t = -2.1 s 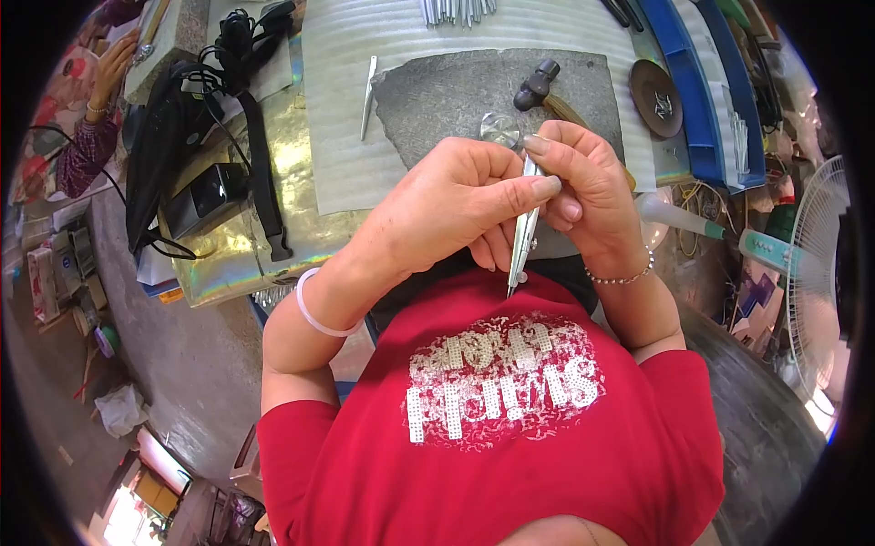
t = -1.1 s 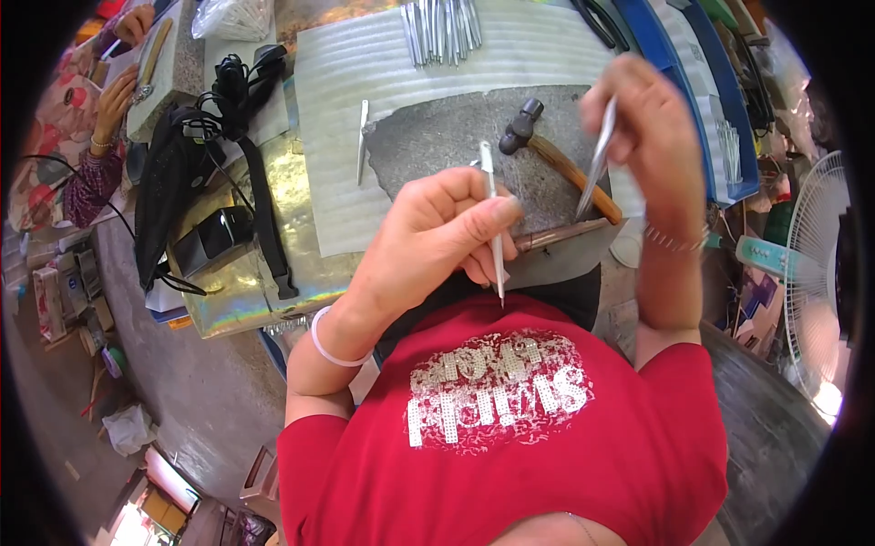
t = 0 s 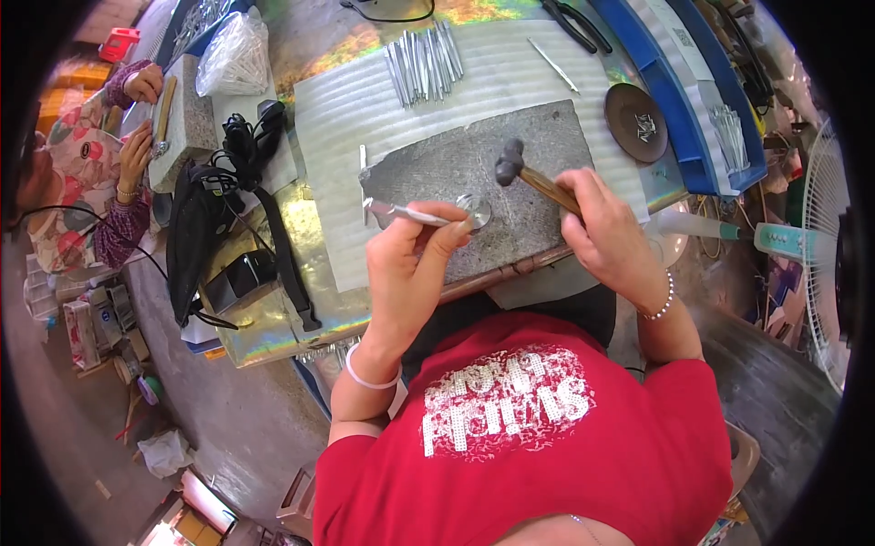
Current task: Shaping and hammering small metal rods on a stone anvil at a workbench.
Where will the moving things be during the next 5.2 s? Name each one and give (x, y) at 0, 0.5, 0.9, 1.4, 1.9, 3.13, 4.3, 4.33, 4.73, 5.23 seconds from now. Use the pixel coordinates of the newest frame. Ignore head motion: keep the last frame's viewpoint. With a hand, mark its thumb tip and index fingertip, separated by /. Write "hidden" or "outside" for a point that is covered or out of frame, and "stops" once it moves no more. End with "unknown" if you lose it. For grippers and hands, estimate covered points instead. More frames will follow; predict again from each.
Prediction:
ball-peen hammer with wooden handle: (545, 187) (566, 211) (565, 213) (487, 231) (582, 255) (538, 152) (542, 162) stops
pointed silver metal rod: (417, 216) (424, 204) (426, 203) (457, 216) (490, 229) (378, 201) (476, 229) (477, 228) (489, 261) (504, 261)
silver metal rod with small screw: (554, 66) (554, 66) (554, 66) (554, 66) (554, 66) (554, 66) (541, 237) (533, 240) (521, 252) (517, 258)
left hand: (459, 227)/(458, 219) (459, 212)/(461, 206) (459, 209)/(461, 208) (503, 257)/(496, 228) (476, 226)/(483, 221) (392, 202)/(416, 205) (485, 256)/(493, 227) (484, 257)/(489, 224) (487, 277)/(486, 264) (495, 282)/(489, 269)
right hand: (570, 216)/(564, 184) (576, 240)/(570, 210) (573, 248)/(568, 213) (490, 266)/(487, 225) (616, 295)/(596, 235) (568, 186)/(557, 141) (535, 236)/(523, 228) (532, 236)/(518, 230) (511, 262)/(507, 248) (496, 276)/(501, 253)

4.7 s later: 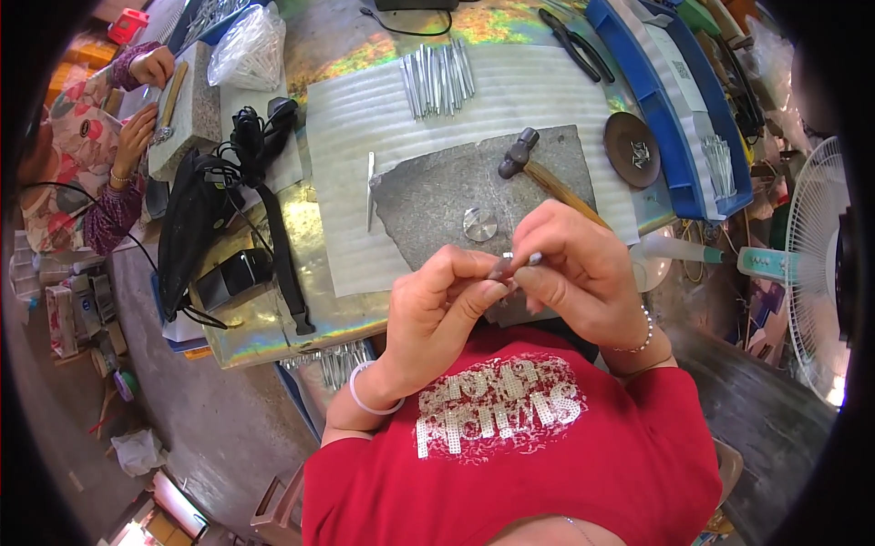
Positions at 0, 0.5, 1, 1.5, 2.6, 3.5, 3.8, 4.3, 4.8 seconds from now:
pointed silver metal rod: (498, 270) (512, 270) (494, 294) (496, 300) (509, 318) (499, 319) (500, 310) (469, 267) (453, 257)
silver metal rod with small screw: (530, 262) (526, 268) (501, 290) (508, 291) (519, 313) (509, 316) (511, 306) (591, 83) (558, 77)
left hand: (495, 285)/(495, 273) (503, 290)/(498, 277) (506, 278)/(498, 279) (513, 268)/(497, 276) (532, 286)/(512, 289) (509, 296)/(501, 293) (505, 290)/(503, 286) (475, 273)/(474, 241) (461, 264)/(454, 227)
right hand: (523, 270)/(520, 257) (508, 283)/(514, 262) (508, 241)/(518, 251) (504, 223)/(515, 242) (524, 244)/(530, 263) (499, 250)/(509, 268) (505, 243)/(511, 263) (580, 41)/(583, 54) (547, 59)/(551, 46)

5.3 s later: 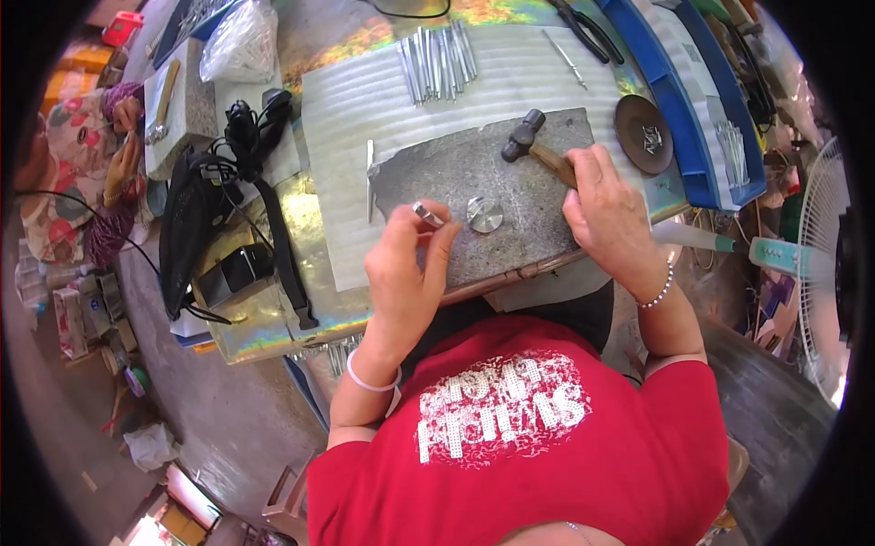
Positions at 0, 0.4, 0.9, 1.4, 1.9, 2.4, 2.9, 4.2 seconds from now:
ball-peen hammer with wooden handle: (555, 162) (585, 198) (577, 218) (577, 215) (599, 260) (591, 264) (585, 263) (557, 198)
pointed silver metal rod: (429, 217) (438, 215) (437, 211) (491, 244) (499, 228) (500, 222) (503, 222) (438, 205)
left hand: (449, 227)/(438, 220) (473, 224)/(474, 215) (469, 216)/(469, 211) (484, 229)/(493, 216) (487, 231)/(497, 224) (493, 227)/(498, 221) (499, 226)/(497, 222) (446, 203)/(466, 207)
right hand: (577, 195)/(576, 166) (574, 227)/(575, 206) (567, 249)/(570, 220) (557, 257)/(559, 212) (613, 301)/(605, 246) (616, 301)/(604, 242) (620, 308)/(601, 255) (569, 59)/(570, 44)

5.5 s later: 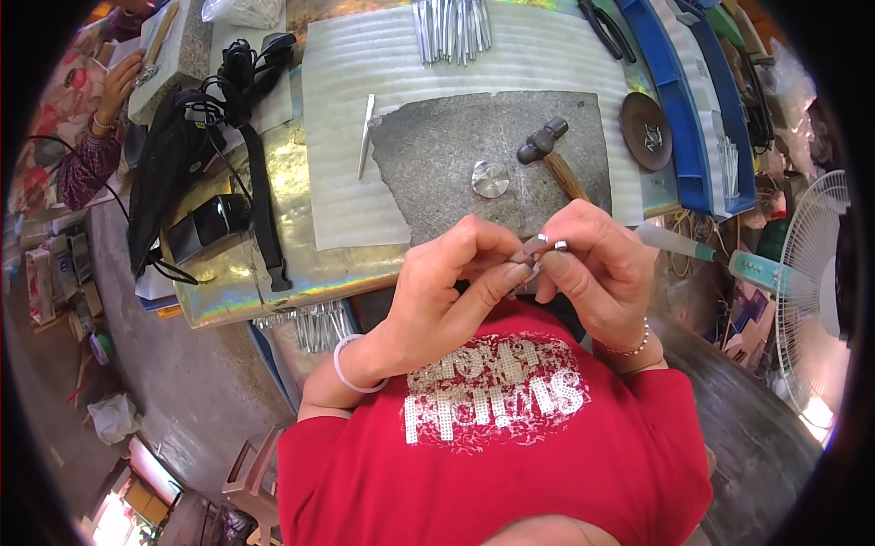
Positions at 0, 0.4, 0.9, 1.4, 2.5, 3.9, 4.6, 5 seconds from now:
pointed silver metal rod: (528, 251) (540, 256) (514, 290) (505, 285) (534, 276) (568, 289) (549, 283) (533, 284)
silver metal rod with small screw: (552, 254) (557, 254) (521, 285) (514, 282) (543, 274) (577, 288) (556, 284) (540, 285)
left hand: (515, 271)/(515, 246) (521, 281)/(515, 263) (526, 285)/(501, 274) (529, 265)/(509, 257) (567, 255)/(535, 257) (603, 256)/(568, 272) (586, 247)/(553, 267) (568, 246)/(537, 267)
right hand: (548, 257)/(542, 245) (537, 268)/(548, 248) (527, 244)/(538, 251) (523, 216)/(532, 233) (569, 208)/(565, 222) (605, 232)/(597, 240) (590, 219)/(583, 233) (573, 217)/(570, 235)

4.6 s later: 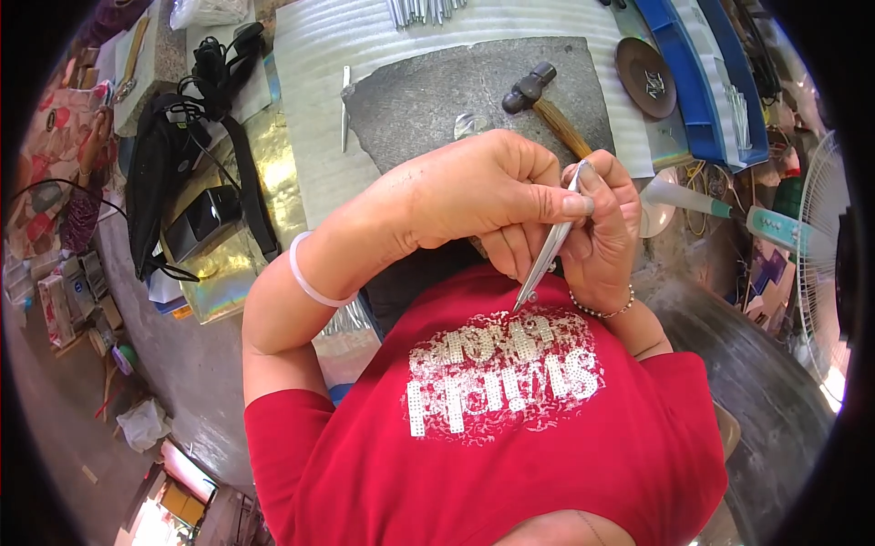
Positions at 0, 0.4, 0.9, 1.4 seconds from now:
pointed silver metal rod: (548, 240) (529, 243) (523, 219) (537, 206)
silver metal rod with small screw: (556, 242) (540, 242) (536, 221) hidden
left hand: (586, 197)/(551, 223) (565, 196)/(532, 223) (564, 174)/(531, 200) (581, 182)/(534, 187)
right hand: (589, 167)/(583, 183) (569, 165)/(568, 186) (570, 143)/(567, 161) unknown

